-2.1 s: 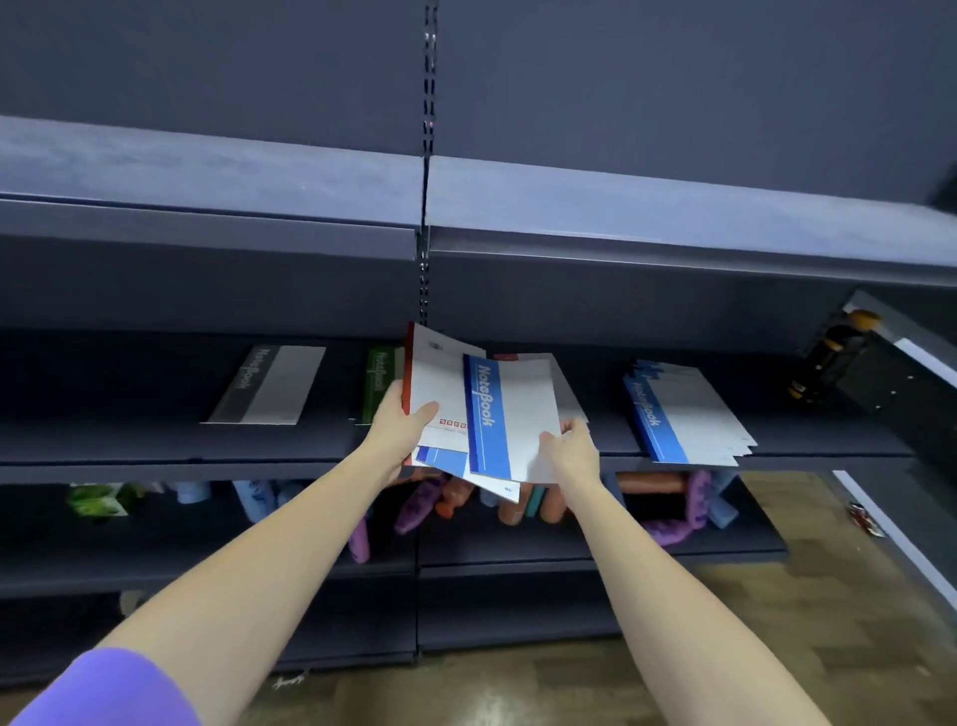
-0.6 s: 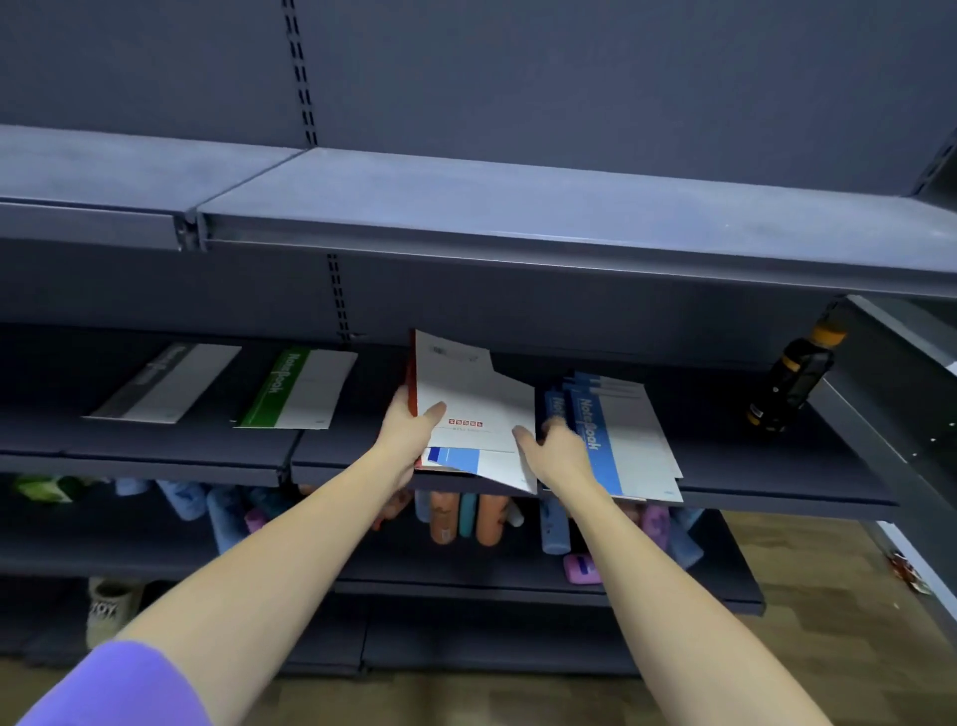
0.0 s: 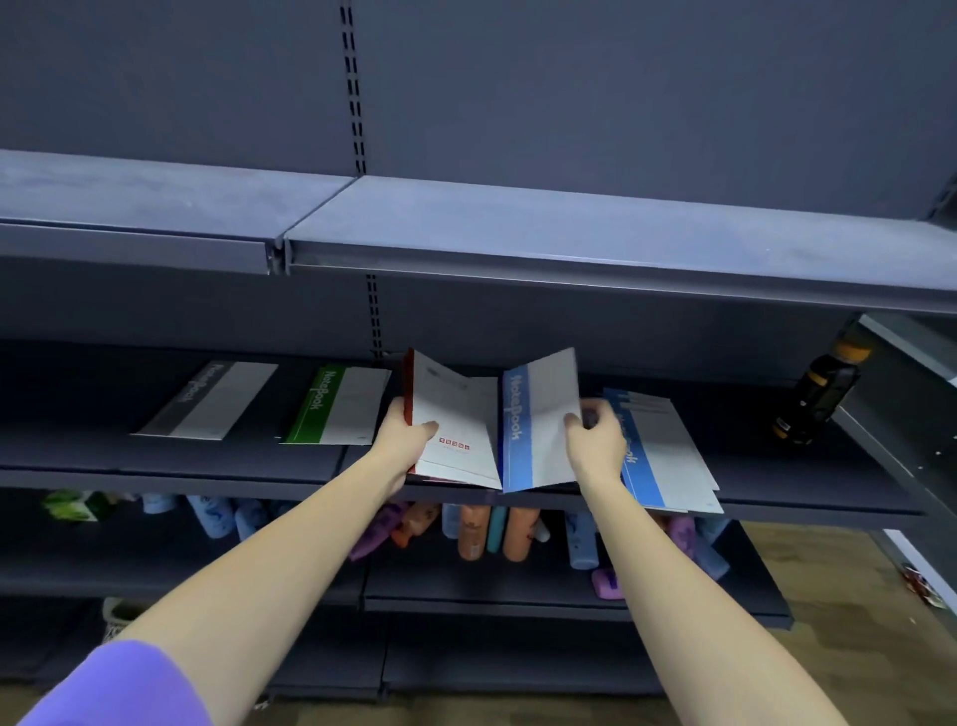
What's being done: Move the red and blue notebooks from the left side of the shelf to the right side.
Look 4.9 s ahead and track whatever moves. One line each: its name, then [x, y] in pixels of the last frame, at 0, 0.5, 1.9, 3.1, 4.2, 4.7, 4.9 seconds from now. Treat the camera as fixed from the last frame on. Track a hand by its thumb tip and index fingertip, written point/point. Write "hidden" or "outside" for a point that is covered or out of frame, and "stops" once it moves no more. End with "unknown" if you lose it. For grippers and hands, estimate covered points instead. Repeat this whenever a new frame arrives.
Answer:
blue and white notebook: [540, 422] [575, 434] [648, 457] stops
red and white notebook: [453, 419] [491, 417] [484, 415] hidden hidden hidden hidden
red and white notebook: hidden hidden [389, 416] [376, 425] [421, 423] stops
red and white notebook: hidden hidden hidden [360, 420] [362, 427] [378, 448] [396, 459]
left hand: [433, 424]/[421, 401] [474, 425]/[465, 395] [382, 415]/[377, 398] [366, 437]/[353, 411] [332, 411]/[334, 414] [344, 438]/[343, 427] [359, 442]/[360, 431]
right hand: [576, 417]/[577, 408] [616, 433]/[615, 423] [515, 410]/[518, 398] [468, 437]/[471, 440] [412, 449]/[392, 429] [418, 398]/[422, 400] [434, 452]/[452, 429]

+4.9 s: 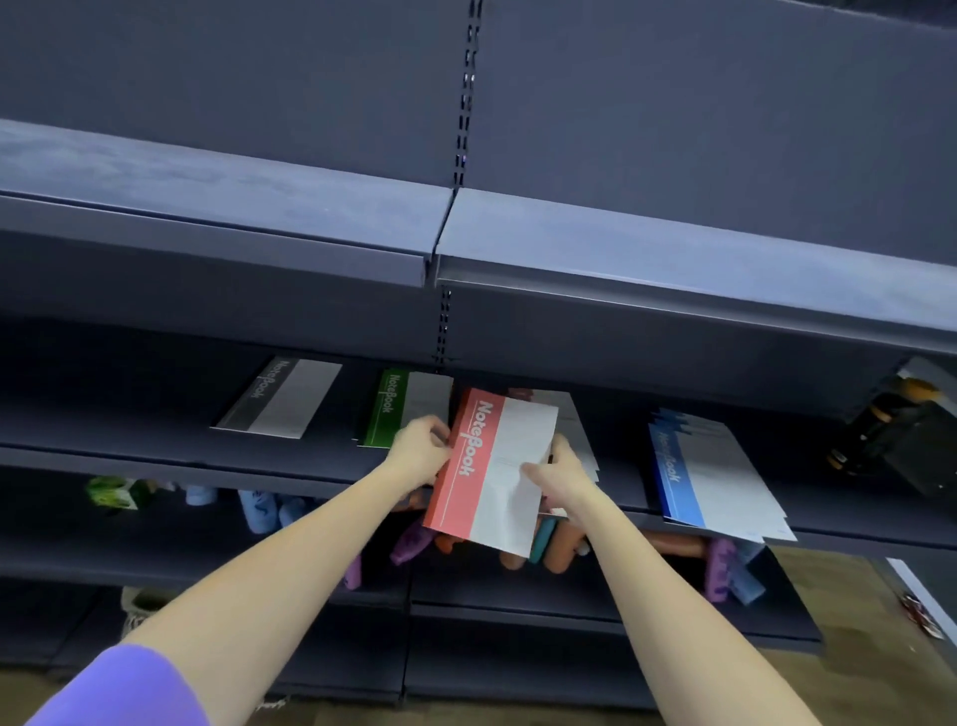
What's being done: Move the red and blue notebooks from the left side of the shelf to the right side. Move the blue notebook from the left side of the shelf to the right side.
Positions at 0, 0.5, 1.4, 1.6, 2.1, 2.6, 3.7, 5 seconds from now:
red and white notebook: [492, 470] [556, 474] [553, 461] stops
left hand: [449, 450]/[449, 440] [482, 456]/[490, 445] [242, 475]/[252, 456] [110, 498]/[122, 483] outside outside outside outside
right hand: [526, 466]/[539, 444] [571, 473]/[574, 460] [315, 475]/[319, 456] [202, 483]/[208, 459] outside outside outside outside

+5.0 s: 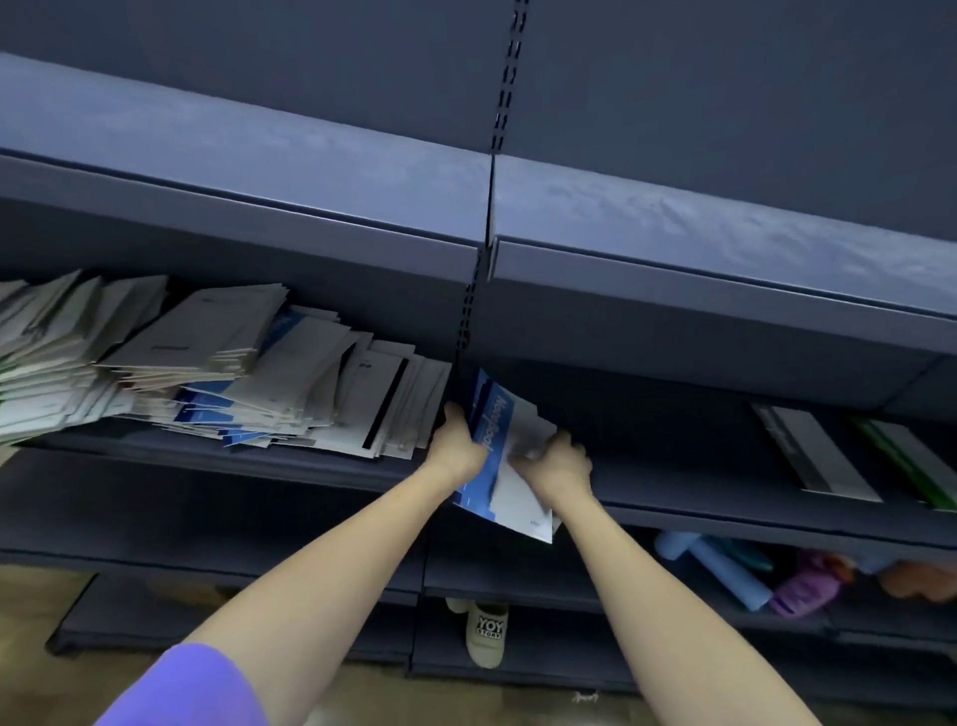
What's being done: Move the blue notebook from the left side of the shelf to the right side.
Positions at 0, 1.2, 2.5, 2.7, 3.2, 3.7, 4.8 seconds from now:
blue and white notebook: [511, 457] [864, 568] outside outside outside outside hidden
blue and white notebook: [493, 461] [793, 573] outside outside outside outside outside
blue and white notebook: [481, 442] [784, 544] outside outside outside outside outside
left hand: [474, 442]/[466, 415] [816, 516]/[795, 503] outside outside outside outside outside
right hand: [510, 453]/[556, 443] [873, 583]/[876, 578] outside outside outside outside outside

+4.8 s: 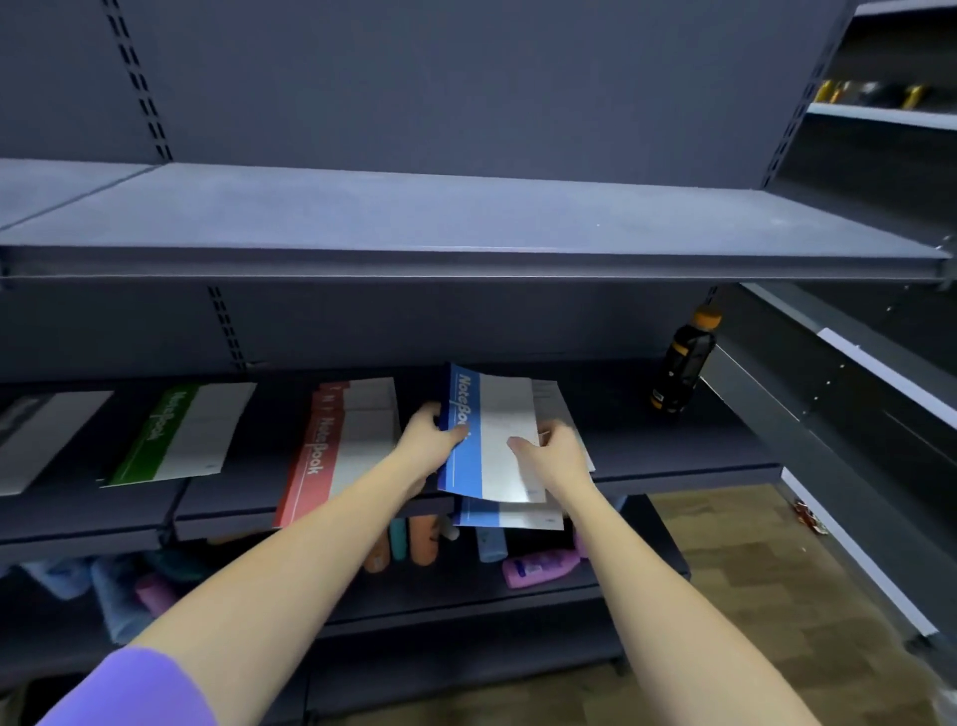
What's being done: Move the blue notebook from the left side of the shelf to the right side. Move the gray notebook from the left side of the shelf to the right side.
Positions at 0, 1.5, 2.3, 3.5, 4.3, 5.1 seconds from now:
left hand: [466, 427]/[450, 414] outside outside outside outside outside
right hand: [511, 438]/[531, 433] outside outside outside outside outside

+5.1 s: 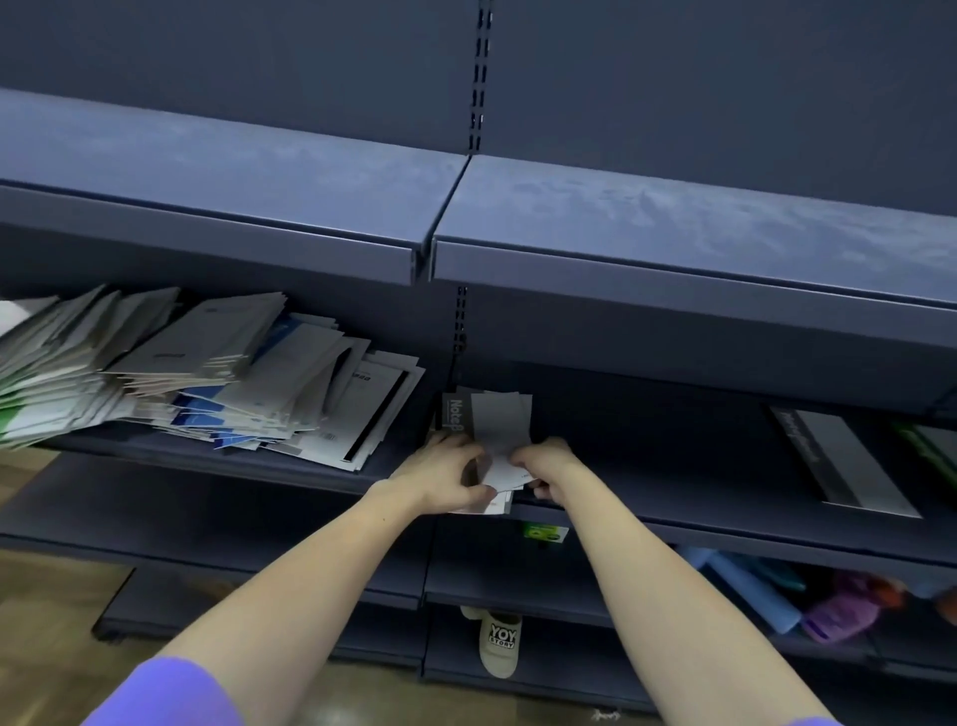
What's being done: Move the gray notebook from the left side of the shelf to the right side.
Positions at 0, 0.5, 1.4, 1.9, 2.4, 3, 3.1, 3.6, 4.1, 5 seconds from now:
gray and white notebook: [489, 439] [579, 469] [698, 545] [862, 609] [916, 533] [898, 497] [903, 498] [910, 493] hidden hidden
gray and white notebook: hidden hidden hidden hidden [854, 517] [832, 501] [832, 497] [830, 491] [886, 488] [933, 484]
gray and white notebook: hidden hidden hidden hidden hidden hidden hidden hidden [839, 499] [876, 494]
left hand: [492, 490]/[487, 461] [549, 496]/[538, 467] [657, 557]/[594, 513] [794, 586]/[768, 521] [834, 511]/[800, 468] [799, 489]/[772, 460] [798, 482]/[772, 458] [793, 475]/[768, 450] [811, 474]/[772, 445] [799, 474]/[765, 443]
right hand: [515, 462]/[525, 461] [617, 464]/[624, 471] [732, 582]/[732, 553] [892, 667]/[899, 637] [946, 565]/[936, 539] [927, 526]/[928, 505] [917, 531]/[916, 509] [886, 518]/[864, 510] [919, 533]/[918, 522] [902, 525]/[902, 519]

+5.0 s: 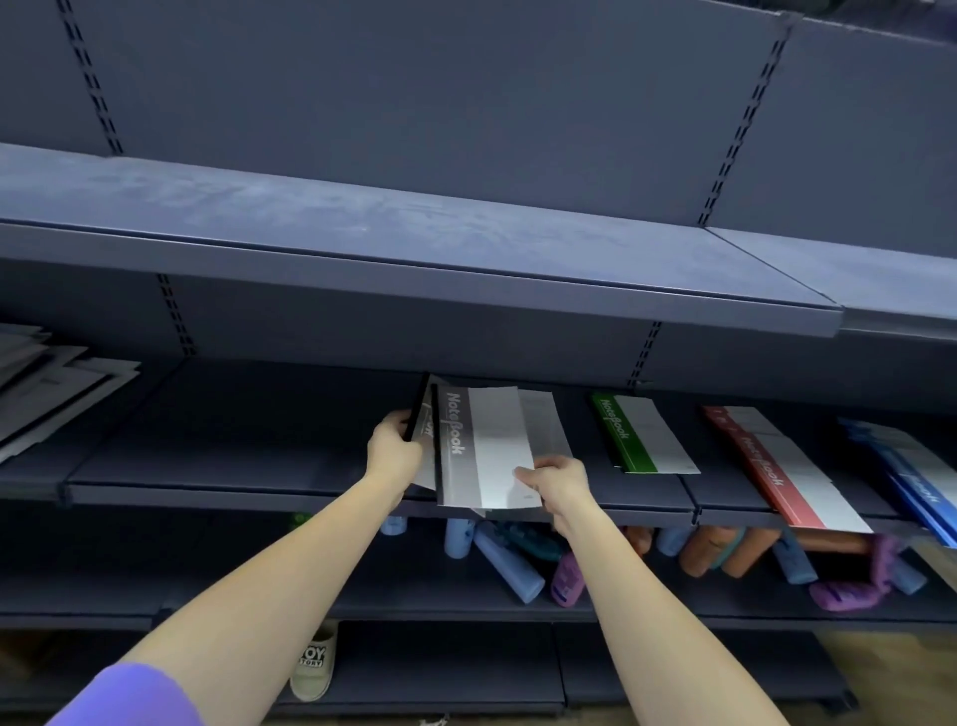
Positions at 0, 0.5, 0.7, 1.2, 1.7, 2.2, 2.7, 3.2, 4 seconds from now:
gray and white notebook: [486, 446] [536, 443] [536, 443] hidden hidden hidden hidden hidden hidden
gray and white notebook: [425, 437] [448, 437] [466, 440] [521, 453] stops
gray notebook with black spine: [52, 403] [52, 403] [52, 403] [52, 403] [52, 403] [52, 403] [52, 403] [46, 412] [110, 445]
gray and white notebook: hidden hidden hidden hidden hidden hidden hidden [54, 390] [74, 429]
left hand: [424, 434]/[410, 411] [418, 428]/[405, 406] [439, 426]/[430, 408] [445, 441]/[443, 409] [361, 471]/[358, 444] [122, 495]/[123, 464] outside outside outside/[11, 425]
right hand: [518, 473]/[531, 469] [516, 463]/[525, 472] [495, 487]/[508, 480] [555, 490]/[566, 475] [420, 476]/[421, 460] [188, 494]/[202, 468] [6, 476]/[35, 460] [35, 403]/[36, 412] [75, 454]/[105, 443]

